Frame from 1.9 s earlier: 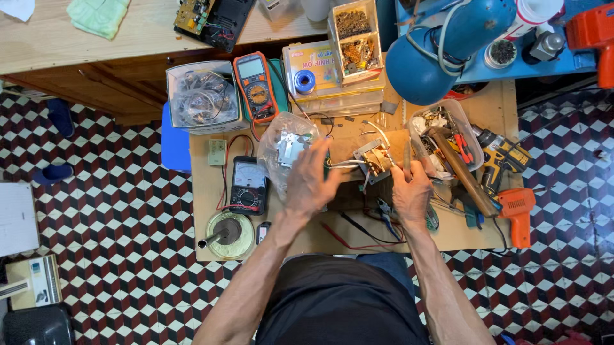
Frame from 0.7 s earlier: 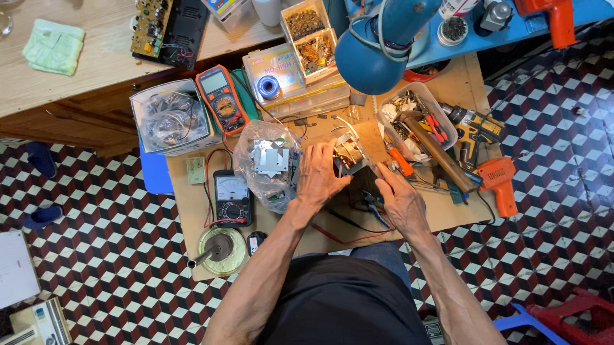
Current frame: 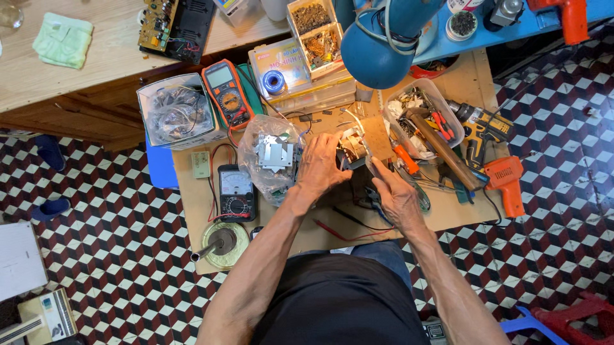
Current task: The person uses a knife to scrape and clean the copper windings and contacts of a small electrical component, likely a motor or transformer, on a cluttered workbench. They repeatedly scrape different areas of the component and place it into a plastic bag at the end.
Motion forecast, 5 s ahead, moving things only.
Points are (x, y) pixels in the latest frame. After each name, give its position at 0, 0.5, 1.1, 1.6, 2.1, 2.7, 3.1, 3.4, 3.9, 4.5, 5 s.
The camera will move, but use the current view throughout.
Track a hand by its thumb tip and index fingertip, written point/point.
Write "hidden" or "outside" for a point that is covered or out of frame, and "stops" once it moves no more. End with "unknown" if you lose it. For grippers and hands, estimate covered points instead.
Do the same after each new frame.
small transformer with copper windings and wire leads: (351, 147) (352, 147) (354, 147) (349, 152) (349, 152) (355, 148) (354, 144) (359, 137) stops
knife with orange handle: (378, 173) (380, 174) (405, 138) (326, 200) (408, 211) (429, 172) stops
hammer with wooden handle: (439, 147) (439, 147) (439, 147) (439, 147) (439, 147) (439, 147) (439, 147) (439, 147) (439, 147) (441, 131) (394, 138)
left hand: (348, 172)/(340, 131) (348, 173)/(343, 132) (348, 175)/(345, 131) (290, 166)/(303, 165) (261, 153)/(250, 142) (344, 153)/(333, 155) (353, 143)/(339, 149) (366, 137)/(343, 136) (366, 140)/(347, 124) (351, 138)/(347, 129) (346, 139)/(340, 129)
right hand: (375, 181)/(375, 157) (382, 181)/(376, 159) (404, 158)/(398, 135) (314, 185)/(302, 171) (393, 190)/(394, 192) (374, 144)/(369, 142) (371, 145)/(359, 138) (367, 151)/(355, 138) (393, 150)/(386, 140) (439, 141)/(443, 137) (396, 151)/(398, 139)

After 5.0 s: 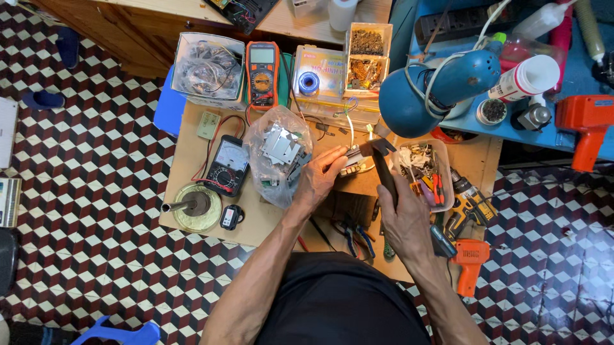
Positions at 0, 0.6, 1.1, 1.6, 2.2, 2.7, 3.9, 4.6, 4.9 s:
small transformer with copper windings and wire leads: (354, 161) (350, 161) (352, 160) (350, 162) (348, 163) (348, 162) (332, 174) (336, 174) (343, 167)
hammer with wooden handle: (386, 177) (374, 173) (377, 168) (372, 171) (377, 182) (440, 198) (432, 212) stops
left hand: (345, 159)/(344, 148) (343, 160)/(342, 148) (341, 155)/(345, 149) (342, 156)/(344, 150) (339, 155)/(341, 149) (330, 152)/(335, 148) (312, 163)/(309, 166) (325, 184)/(326, 157) (332, 189)/(351, 144)
right hand: (382, 190)/(388, 179) (373, 183)/(380, 175) (374, 183)/(380, 172) (370, 185)/(376, 173) (371, 195)/(379, 178) (436, 205)/(451, 193) (344, 178)/(345, 182) (364, 179)/(357, 181) (400, 220)/(398, 222)

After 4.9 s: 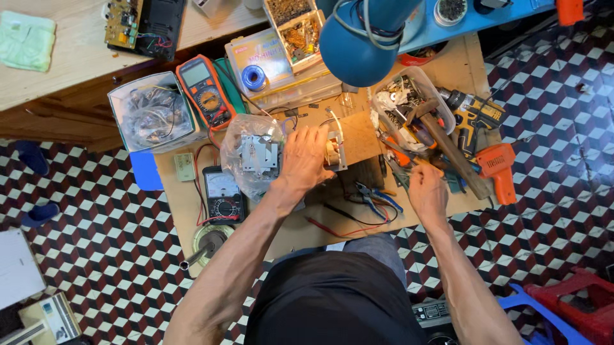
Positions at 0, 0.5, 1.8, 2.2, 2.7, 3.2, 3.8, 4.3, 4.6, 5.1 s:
small transformer with copper windings and wire leads: (331, 149) (327, 145) (335, 143) (335, 142) (335, 143) (334, 145) (336, 145) (335, 142) (340, 140) (348, 148)
knife with orange handle: (422, 164) (422, 164) (370, 155) (369, 155) (370, 155) (365, 155) (376, 157) (370, 143) (369, 139) (378, 141)
left hand: (332, 174)/(327, 124) (337, 167)/(322, 125) (352, 155)/(319, 131) (353, 152)/(318, 131) (353, 153)/(318, 132) (353, 154)/(319, 132) (351, 159)/(320, 132) (350, 158)/(320, 128) (358, 151)/(329, 119) (365, 173)/(335, 133)
right hand: (414, 169)/(413, 172) (395, 175)/(399, 167) (367, 142)/(351, 143) (368, 143)/(353, 146) (368, 145)/(354, 147) (365, 147)/(349, 147) (362, 148)/(359, 162) (371, 142)/(360, 145) (358, 140)/(355, 146) (366, 157)/(361, 161)

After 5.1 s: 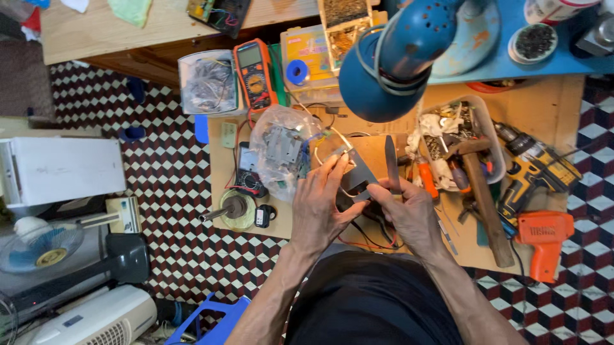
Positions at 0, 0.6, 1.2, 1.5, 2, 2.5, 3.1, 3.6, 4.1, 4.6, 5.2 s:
small transformer with copper windings and wire leads: (353, 175) (353, 165) stops
knife with orange handle: (393, 177) (394, 190) (388, 192) stops
left hand: (363, 207)/(339, 158) (328, 170)/(307, 144) (364, 186)/(344, 143) stops
right hand: (371, 190)/(369, 191) (393, 178)/(382, 178) (388, 181)/(377, 172) stops

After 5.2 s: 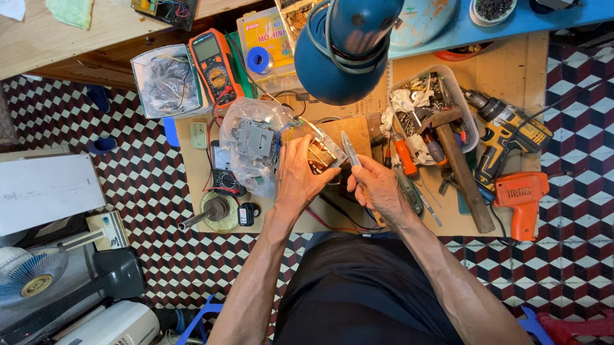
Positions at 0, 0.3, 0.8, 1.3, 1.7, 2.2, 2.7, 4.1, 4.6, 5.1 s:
small transformer with copper windings and wire leads: (323, 152) (323, 152) (323, 152) (322, 153) (325, 156) (323, 156) (313, 164) stops
knife with orange handle: (360, 176) (360, 176) (360, 176) (357, 176) (356, 179) (353, 177) (345, 186) (363, 179) (353, 193) (355, 194)
left hand: (337, 172)/(309, 133) (336, 171)/(310, 133) (336, 172)/(310, 133) (336, 172)/(309, 134) (336, 173)/(309, 135) (334, 173)/(306, 136) (328, 180)/(297, 146) (331, 183)/(301, 144) stops
right hand: (357, 167)/(345, 160) (357, 168)/(345, 161) (357, 168)/(345, 162) (352, 167)/(341, 164) (348, 166)/(338, 165) (349, 169)/(345, 166) (344, 182)/(335, 168) (359, 167)/(349, 158) (353, 187)/(342, 172) (355, 186)/(343, 169)

